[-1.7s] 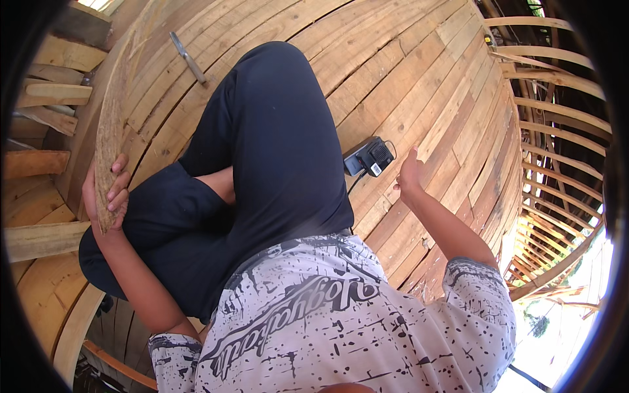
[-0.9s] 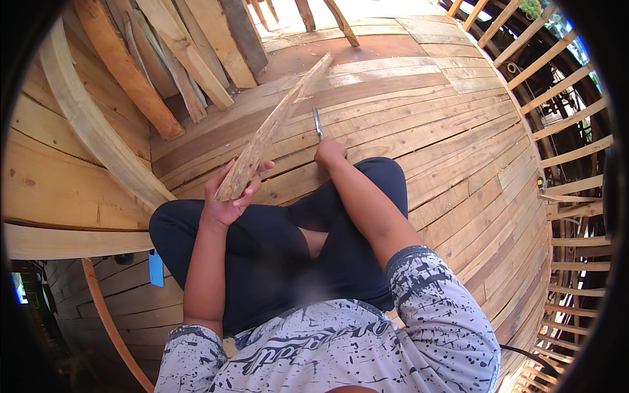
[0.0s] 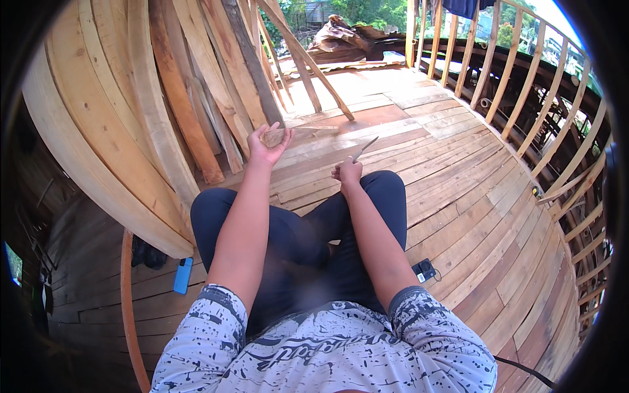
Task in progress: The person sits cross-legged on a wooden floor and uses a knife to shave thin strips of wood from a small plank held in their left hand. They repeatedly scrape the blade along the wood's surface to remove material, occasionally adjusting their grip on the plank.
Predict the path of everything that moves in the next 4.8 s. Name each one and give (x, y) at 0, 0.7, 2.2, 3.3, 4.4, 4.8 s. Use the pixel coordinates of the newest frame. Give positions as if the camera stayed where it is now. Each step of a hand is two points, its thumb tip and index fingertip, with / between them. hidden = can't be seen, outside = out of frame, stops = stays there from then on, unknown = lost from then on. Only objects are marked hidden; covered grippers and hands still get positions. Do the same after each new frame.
small tapered wooden plank: (293, 133) (298, 111) (286, 118) (291, 122) (275, 118) (275, 119)
knife: (356, 157) (344, 152) (300, 144) stops
left hand: (266, 127)/(281, 123) (283, 102)/(282, 107) (267, 132)/(263, 134) (278, 139)/(272, 139) (241, 130)/(239, 133) (244, 133)/(240, 135)
right hand: (349, 156)/(341, 163) (343, 156)/(342, 161) (303, 142)/(309, 153) (303, 140)/(308, 154) (299, 142)/(304, 156) (299, 144)/(302, 158)

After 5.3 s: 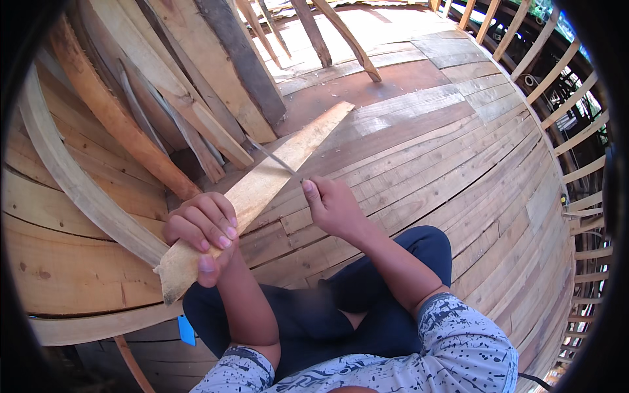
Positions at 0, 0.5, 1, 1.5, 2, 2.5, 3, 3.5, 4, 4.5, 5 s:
small tapered wooden plank: (265, 179) (260, 180) (263, 179) (267, 174) (259, 175) (250, 176) (257, 183) (259, 185) (271, 174) (278, 176) (253, 232)
knife: (293, 173) (283, 187) (311, 149) (320, 147) (321, 142) (313, 147) (301, 164) (294, 188) (294, 188) (308, 169) (336, 134)
left hand: (211, 260)/(202, 244) (204, 254)/(198, 240) (208, 252)/(201, 237) (209, 247)/(202, 233) (205, 245)/(199, 231) (199, 243)/(193, 230) (226, 257)/(211, 241) (231, 261)/(216, 243) (260, 231)/(242, 224) (271, 235)/(251, 230) (188, 323)/(181, 297)
right hand: (306, 180)/(316, 197) (298, 186)/(307, 202) (312, 165)/(318, 182) (325, 153)/(328, 166) (324, 154)/(326, 169) (318, 158)/(322, 174) (308, 172)/(317, 187) (300, 193)/(314, 203) (300, 195)/(309, 206) (317, 170)/(324, 188) (332, 141)/(343, 166)

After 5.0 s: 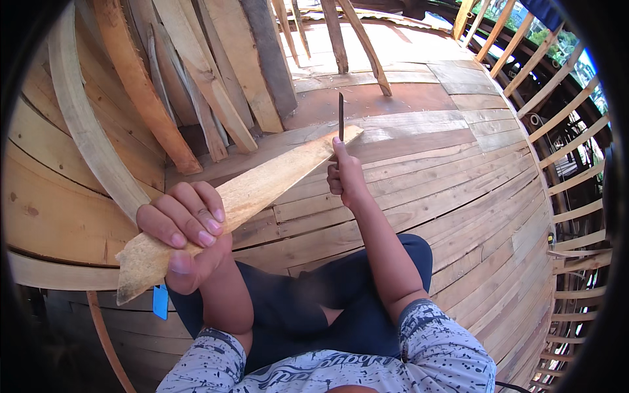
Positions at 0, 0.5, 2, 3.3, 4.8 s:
small tapered wooden plank: (261, 187) (246, 221) (316, 183) (320, 167) (319, 162)
knife: (341, 133) (340, 148) (366, 147) (333, 162) (307, 201)
left hand: (180, 262)/(177, 240) (171, 301)/(175, 247) (293, 223)/(293, 220) (286, 220)/(288, 220) (286, 187)/(295, 210)
right hand: (336, 139)/(342, 164) (331, 156)/(323, 174) (365, 152)/(364, 165) (338, 167)/(338, 177) (309, 204)/(323, 207)

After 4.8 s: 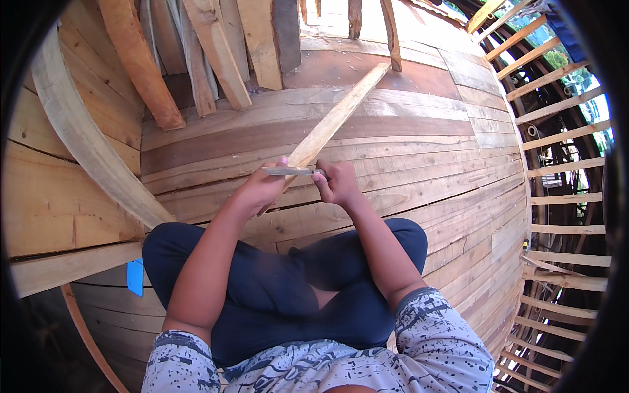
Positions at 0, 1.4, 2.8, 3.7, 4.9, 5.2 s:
knife: (306, 172) (308, 159) (300, 170) (315, 157) (302, 172) (305, 172)
left hand: (286, 155)/(291, 180) (286, 158)/(300, 174) (282, 155)/(295, 166) stops
right hand: (309, 175)/(323, 179) (323, 155)/(322, 174) (316, 163)/(319, 184) (330, 151)/(328, 170) (320, 163)/(319, 182) (321, 163)/(320, 181)

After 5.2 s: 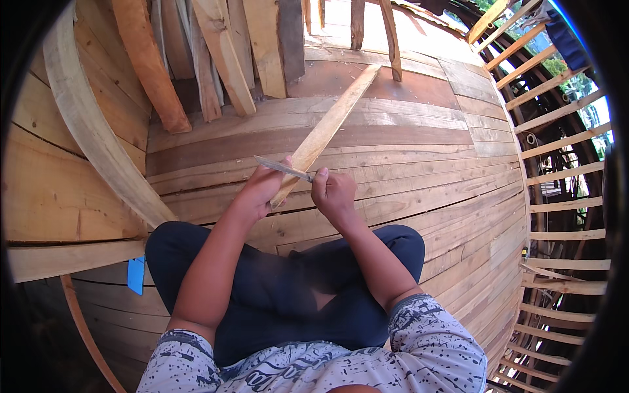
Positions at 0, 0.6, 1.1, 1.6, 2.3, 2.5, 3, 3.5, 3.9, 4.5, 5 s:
knife: (306, 177) (304, 177) (319, 151) (324, 153) (322, 149) (321, 151) (321, 150) (319, 149) (311, 162) (321, 150) (314, 154)
right hand: (321, 168)/(320, 186) (321, 166)/(320, 183) (332, 151)/(330, 169) (337, 146)/(335, 166) (330, 149)/(328, 168) (334, 149)/(329, 171) (333, 147)/(330, 169) (333, 147)/(328, 168) (322, 155)/(320, 175) (333, 142)/(331, 163) (324, 152)/(320, 170)

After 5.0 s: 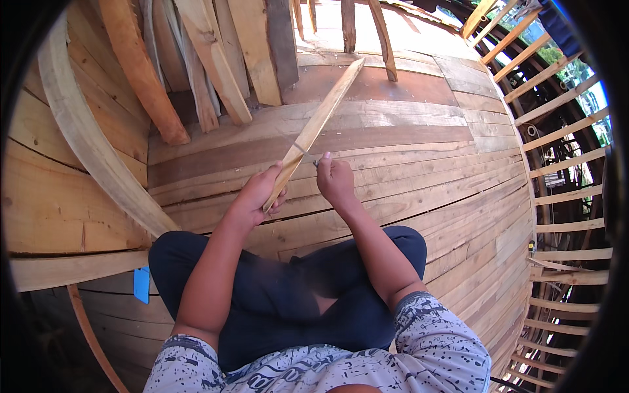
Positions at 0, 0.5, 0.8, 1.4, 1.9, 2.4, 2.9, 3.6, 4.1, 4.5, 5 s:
knife: (312, 160) (292, 189) (302, 170) (304, 168) (289, 191) (307, 167) (296, 184) (303, 173) (312, 160) (297, 184) (325, 152)
right hand: (321, 157)/(319, 176) (307, 173)/(310, 191) (313, 164)/(315, 183) (318, 160)/(318, 179) (308, 173)/(312, 194) (320, 157)/(322, 177) (310, 173)/(311, 191) (317, 162)/(319, 181) (324, 156)/(322, 177) (310, 172)/(312, 188) (335, 144)/(335, 165)

